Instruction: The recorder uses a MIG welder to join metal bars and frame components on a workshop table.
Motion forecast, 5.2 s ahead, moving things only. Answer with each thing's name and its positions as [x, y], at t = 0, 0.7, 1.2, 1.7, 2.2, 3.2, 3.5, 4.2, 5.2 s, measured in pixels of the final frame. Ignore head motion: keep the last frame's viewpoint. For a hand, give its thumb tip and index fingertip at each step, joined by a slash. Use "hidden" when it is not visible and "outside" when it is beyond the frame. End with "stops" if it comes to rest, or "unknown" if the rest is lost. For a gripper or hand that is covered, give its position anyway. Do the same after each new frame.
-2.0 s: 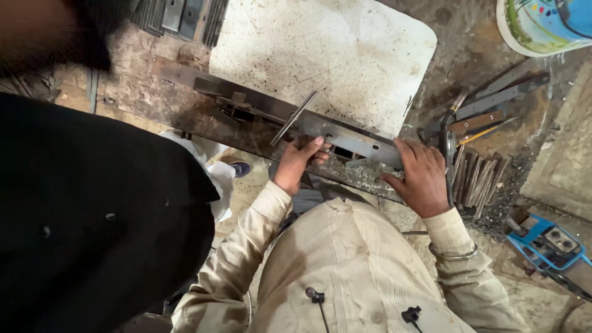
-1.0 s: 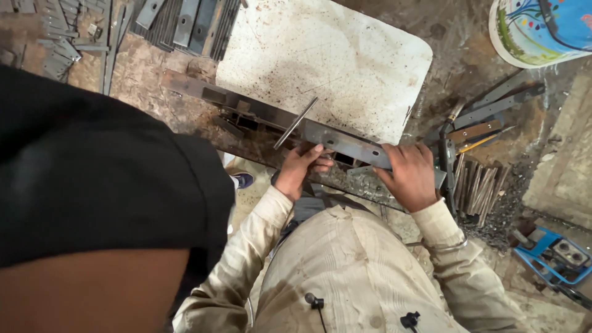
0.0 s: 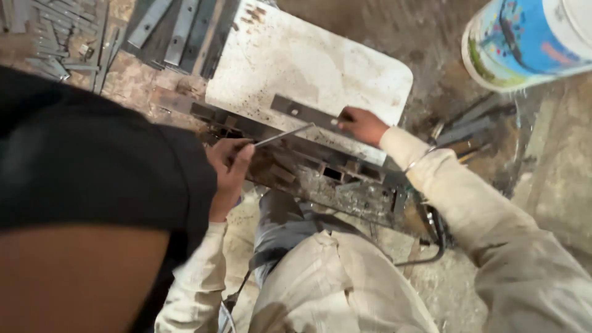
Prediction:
flat steel bar with holes: [328, 122] [299, 129] [293, 130] [289, 125] [290, 146] [303, 144] [312, 144] [317, 145] [304, 141]
T-handle clamp screw: [282, 135] [287, 126] [294, 127] [297, 127] [267, 156] stops
left hand: [249, 144]/[249, 141] [283, 137]/[285, 120] [283, 138]/[288, 121] [282, 133]/[289, 114] [261, 86]/[260, 77] [286, 128]/[287, 131] [271, 122]/[267, 119] [275, 121]/[273, 122] [285, 141]/[285, 135]
right hand: [339, 125]/[343, 120] [311, 132]/[306, 125] [308, 131]/[304, 125] [314, 116]/[306, 111] [322, 145]/[319, 139] [344, 151]/[338, 147] [378, 143]/[373, 135] [378, 133]/[379, 120] [278, 188]/[303, 173]

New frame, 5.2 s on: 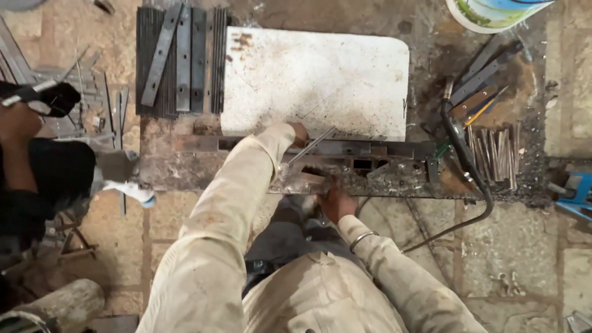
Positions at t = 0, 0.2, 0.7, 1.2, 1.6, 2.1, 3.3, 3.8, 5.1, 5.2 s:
flat steel bar with holes: [322, 147] [320, 146] [322, 153] [316, 155] [315, 153] [314, 152] [309, 148] [309, 149] hidden hidden
T-handle clamp screw: [312, 145] [312, 145] [312, 145] [312, 145] [312, 145] [312, 145] [312, 145] [312, 145] [314, 166] hidden
left hand: [305, 153]/[303, 149] [304, 154]/[301, 151] [300, 154]/[297, 151] [299, 153]/[301, 151] [297, 150]/[300, 150] [295, 151]/[298, 150] [288, 154]/[292, 148] [293, 152]/[295, 148] [305, 98]/[305, 95] [310, 88]/[309, 85]
right hand: [316, 194]/[332, 174] [308, 191]/[324, 172] [295, 188]/[327, 172] [292, 187]/[315, 178] [289, 172]/[313, 165] [284, 162]/[312, 156] [282, 159]/[311, 153] [287, 163]/[304, 128] [322, 168]/[316, 154] [312, 156]/[321, 149]

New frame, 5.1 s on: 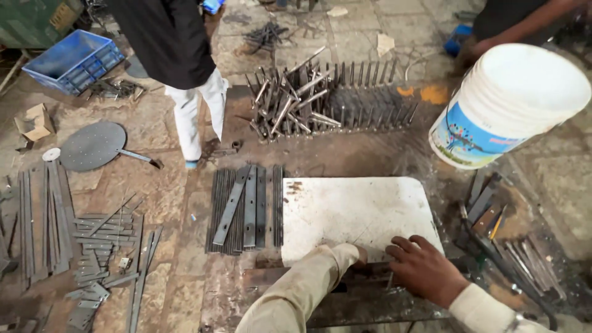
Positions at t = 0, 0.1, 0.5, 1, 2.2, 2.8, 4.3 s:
flat steel bar with holes: hidden hidden hidden hidden [381, 255] [385, 255] [383, 229]
T-handle clamp screw: [393, 273] hidden hidden hidden [399, 243] [397, 237] [391, 209]
MIG welding torch: [486, 252] [486, 252] [486, 252] [486, 252] [486, 252] [486, 252] [579, 145]
left hand: [363, 216]/[361, 214] [367, 208]/[365, 205] [381, 234]/[381, 231] [388, 245]/[390, 245] [368, 259]/[367, 254] [373, 254]/[370, 251] [458, 240]/[440, 231]
right hand: [401, 275]/[392, 261] [388, 263]/[394, 257] [390, 226]/[373, 216] [361, 220]/[370, 207] [411, 241]/[391, 230] [390, 253]/[405, 240] outside

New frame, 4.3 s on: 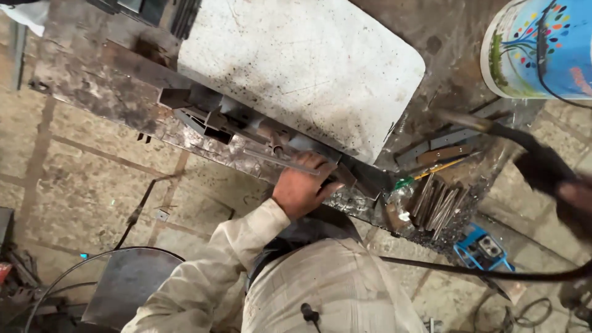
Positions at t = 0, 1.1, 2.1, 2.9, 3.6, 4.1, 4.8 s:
MIG welding torch: [546, 165] [369, 110] [481, 190] [444, 205] [430, 205] [448, 206] [448, 206]
left hand: [339, 186]/[333, 165] [340, 181]/[334, 163] [344, 175]/[326, 151] [331, 174]/[310, 147] [318, 182]/[307, 140] [316, 174]/[314, 142] [316, 167]/[321, 127]
right hand: [553, 177]/[565, 196] [361, 123]/[398, 116] [475, 196]/[465, 200] [426, 208]/[446, 209] [413, 212]/[441, 215] [388, 199]/[402, 196] [403, 206]/[408, 198]

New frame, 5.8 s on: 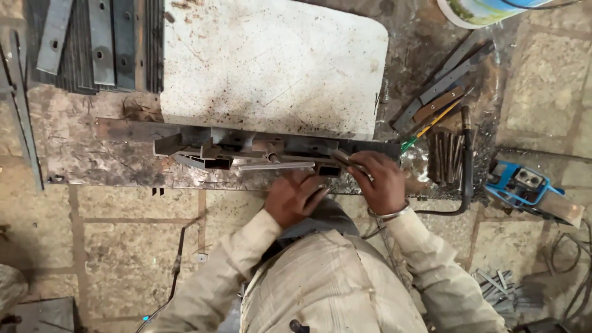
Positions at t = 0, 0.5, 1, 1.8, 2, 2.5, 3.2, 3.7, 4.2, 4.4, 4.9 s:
short steel pin: [352, 164] [349, 165] [342, 164] [348, 155] [347, 150] [354, 145] [366, 138] [360, 143] [375, 141] [373, 143] [369, 139]
left hand: [325, 190]/[321, 181] [343, 174]/[348, 154] [351, 176]/[343, 154] [354, 165]/[344, 146] [354, 173]/[343, 140] [351, 158]/[349, 122] [348, 153]/[345, 118] [350, 158]/[350, 127] [356, 159]/[353, 124] stops
right hand: [351, 167]/[355, 159] [349, 177]/[354, 167] [409, 191]/[420, 180] [368, 206]/[370, 199] [355, 186]/[361, 177] [354, 160]/[358, 148] [384, 157]/[392, 142] [374, 160]/[383, 141] [384, 160]/[397, 144] [384, 162]/[395, 145] [378, 158]/[384, 138]

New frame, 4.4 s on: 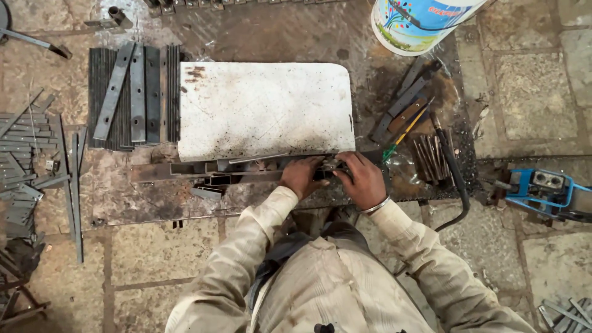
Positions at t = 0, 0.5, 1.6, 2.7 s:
MIG welding torch: [448, 155] [448, 155] [453, 164] [443, 220]
left hand: [327, 184]/[320, 157] [325, 185]/[319, 156] [318, 176]/[300, 163] [315, 167]/[307, 152]
right hand: [336, 172]/[339, 156] [333, 171]/[332, 153] [434, 172]/[455, 161] [427, 224]/[429, 228]

